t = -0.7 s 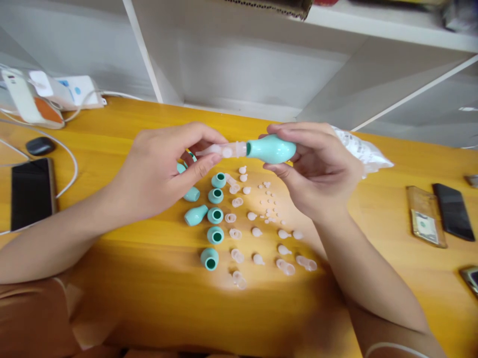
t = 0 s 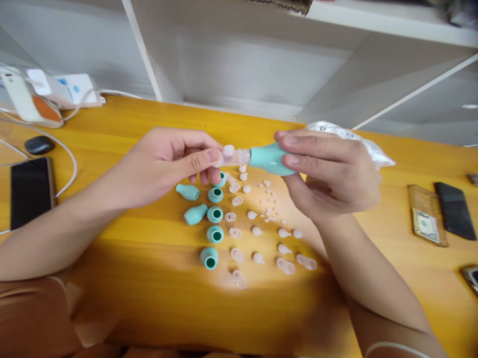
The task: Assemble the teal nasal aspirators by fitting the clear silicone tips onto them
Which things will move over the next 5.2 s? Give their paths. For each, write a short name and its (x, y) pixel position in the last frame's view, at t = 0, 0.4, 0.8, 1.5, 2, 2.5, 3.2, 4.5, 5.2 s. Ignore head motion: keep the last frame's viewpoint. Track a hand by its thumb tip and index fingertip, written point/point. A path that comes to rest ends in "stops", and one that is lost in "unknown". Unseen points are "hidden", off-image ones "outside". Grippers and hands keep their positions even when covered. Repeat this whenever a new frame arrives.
teal aspirator bulb: (273, 159) (269, 164) (268, 165) (265, 166) (267, 168) (266, 170) (264, 174) hidden (284, 137)
clear tip and connector assembly: hidden hidden hidden hidden hidden hidden hidden (251, 167) (296, 100)
left hand: (225, 156)/(226, 169) (229, 162)/(229, 168) (232, 165)/(232, 167) (235, 167)/(235, 163) (232, 167)/(230, 164) (230, 170)/(230, 163) (227, 173)/(231, 163) (205, 171)/(223, 179) (207, 155)/(230, 145)
right hand: (269, 172)/(279, 163) (270, 178)/(272, 173) (265, 180)/(274, 169) (260, 184)/(279, 162) (261, 184)/(275, 164) (262, 181)/(276, 156) (259, 192)/(268, 154) (256, 198)/(256, 160) (269, 147)/(273, 133)

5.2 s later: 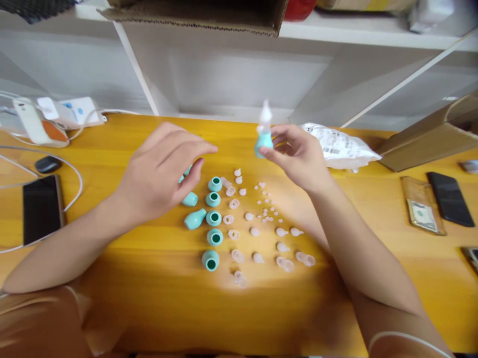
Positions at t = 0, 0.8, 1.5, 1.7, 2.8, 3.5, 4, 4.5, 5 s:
teal aspirator bulb: (264, 145) (257, 153) stops
clear tip and connector assembly: (265, 117) (267, 141) stops
clear silicone tip: (243, 192) (243, 192) (243, 192) (243, 192) (223, 196) (220, 184) (220, 187) (227, 195) (230, 204)
tiny clear valve piece: hidden hidden hidden hidden hidden hidden hidden (241, 188) (237, 200)
left hand: (200, 164)/(219, 155) (202, 169)/(204, 174) (205, 176)/(202, 182) (209, 180)/(199, 186) (231, 204)/(227, 193) (222, 188)/(218, 181) (219, 190)/(215, 185) (224, 197)/(222, 183) (230, 203)/(229, 199)
right hand: (258, 152)/(261, 139) (257, 157)/(261, 150) (283, 157)/(281, 160) unknown

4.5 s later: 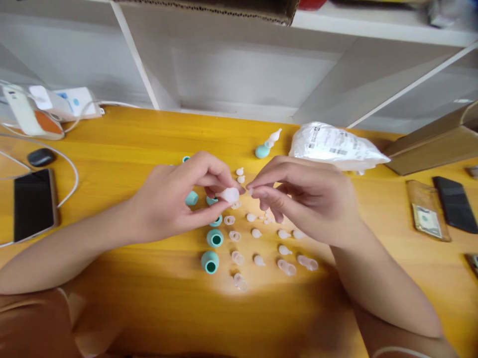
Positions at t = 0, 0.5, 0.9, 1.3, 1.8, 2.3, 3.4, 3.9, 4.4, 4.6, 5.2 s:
clear silicone tip: (230, 195) (233, 206) (234, 205) (234, 209) (234, 210) (235, 205) (219, 171) (208, 165) hidden hidden hidden
clear plastic connector tube: (233, 191) (233, 191) (233, 191) (233, 191) (233, 191) (233, 191) (233, 191) (232, 190) (236, 189) (241, 183) (236, 193)
tiny clear valve piece: (247, 189) (242, 202) (244, 203) (244, 205) (245, 206) hidden hidden hidden hidden hidden hidden
left hand: (228, 198)/(226, 183) (234, 205)/(233, 200) (234, 203)/(235, 197) (235, 207)/(237, 202) (234, 208)/(234, 203) (224, 214)/(238, 197) (218, 176)/(223, 171) (208, 165)/(209, 166) (207, 176)/(206, 177) (206, 177)/(205, 180) (244, 203)/(241, 192)
right hand: (254, 193)/(250, 199) (243, 208)/(241, 209) (246, 212)/(243, 207) (244, 214)/(243, 211) (245, 210)/(241, 211) (250, 207)/(247, 209) unknown

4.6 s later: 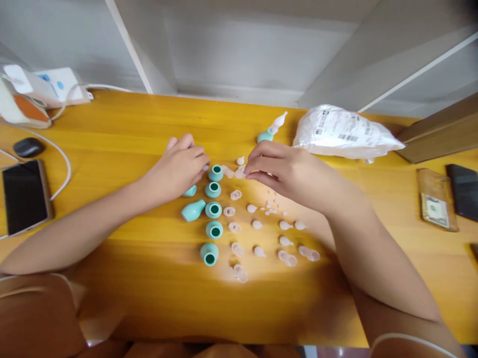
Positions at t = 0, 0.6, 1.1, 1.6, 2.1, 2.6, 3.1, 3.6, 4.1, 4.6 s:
clear plastic connector tube: (240, 172) (234, 184) (225, 177) (220, 172) (225, 176) (223, 179) (221, 184) (219, 185) (215, 177) (214, 171)
small translucent cap: hidden hidden hidden (251, 172) (234, 179) (233, 180) (231, 177) (228, 173) (225, 169) (223, 160)
left hand: (204, 167)/(203, 170) (244, 194)/(241, 183) (240, 188)/(237, 174) (235, 184)/(228, 172) (238, 190)/(230, 175) (240, 194)/(230, 178) (240, 201)/(218, 179) (242, 203)/(215, 182) (241, 195)/(211, 175) (235, 183)/(210, 168)
right hand: (249, 174)/(244, 178) (241, 186)/(234, 193) (266, 169)/(267, 179) (257, 171)/(252, 176) (239, 188)/(234, 185) (238, 189)/(228, 187) (239, 185)/(220, 183) (241, 199)/(220, 181) (246, 191)/(218, 161) (247, 185)/(246, 123)

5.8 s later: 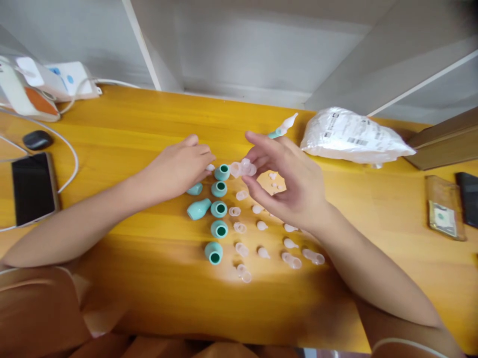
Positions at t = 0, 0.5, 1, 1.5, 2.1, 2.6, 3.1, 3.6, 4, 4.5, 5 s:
clear silicone tip: (211, 167) (215, 173) (220, 181) (226, 192) (227, 197) (228, 202) (230, 205) (229, 206) (228, 209) (226, 212) (219, 191)
clear plastic connector tube: (243, 169) (241, 171) (243, 166) (267, 190) (253, 196) (243, 203) (240, 205) (240, 208) (240, 210) (239, 213) (236, 197)
small translucent cap: (246, 162) (241, 165) (244, 162) (269, 186) (255, 192) (242, 200) (241, 203) (240, 205) (239, 207) (239, 210) (232, 191)
clear plastic connector tube: (314, 257) (314, 257) (314, 257) (314, 257) (314, 257) (308, 269) (307, 272) (297, 288) stops
left hand: (210, 170)/(206, 170) (210, 168)/(204, 175) (211, 169)/(210, 170) (230, 198)/(228, 194) (233, 206)/(228, 197) (232, 211)/(229, 201) (233, 211)/(228, 207) (232, 214)/(231, 210) (231, 217)/(220, 219) (230, 221)/(218, 222) (225, 203)/(225, 185)
right hand: (246, 177)/(237, 140) (243, 179)/(231, 143) (247, 175)/(239, 142) (265, 195)/(270, 185) (256, 203)/(255, 191) (245, 211)/(246, 202) (242, 211)/(247, 210) (240, 214)/(244, 212) (239, 218)/(245, 212) (239, 221)/(244, 216) (239, 228)/(241, 226)

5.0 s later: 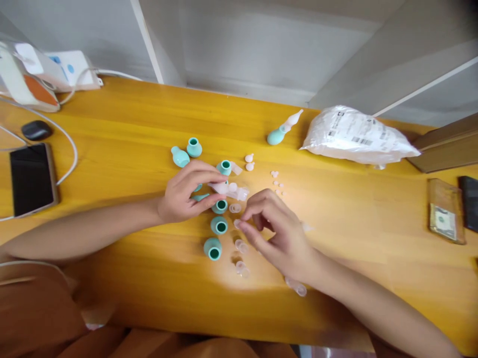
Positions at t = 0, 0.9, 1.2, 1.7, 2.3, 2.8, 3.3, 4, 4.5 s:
clear silicone tip: (220, 187) (224, 193) stops
teal aspirator bulb: (219, 226) (267, 222) (294, 191) (286, 188) (297, 179) (285, 191) (263, 196) stops
left hand: (226, 199)/(226, 180) (231, 204)/(229, 193) (231, 205)/(225, 194) (230, 203)/(219, 199) (230, 202)/(221, 198) (230, 202)/(222, 198) stops
right hand: (240, 225)/(241, 223) (274, 232)/(284, 214) (294, 177)/(292, 173) (287, 173)/(280, 177) (300, 165)/(291, 170) (280, 203)/(286, 185) (257, 206)/(266, 193) (262, 201)/(265, 197) (261, 201)/(263, 204)

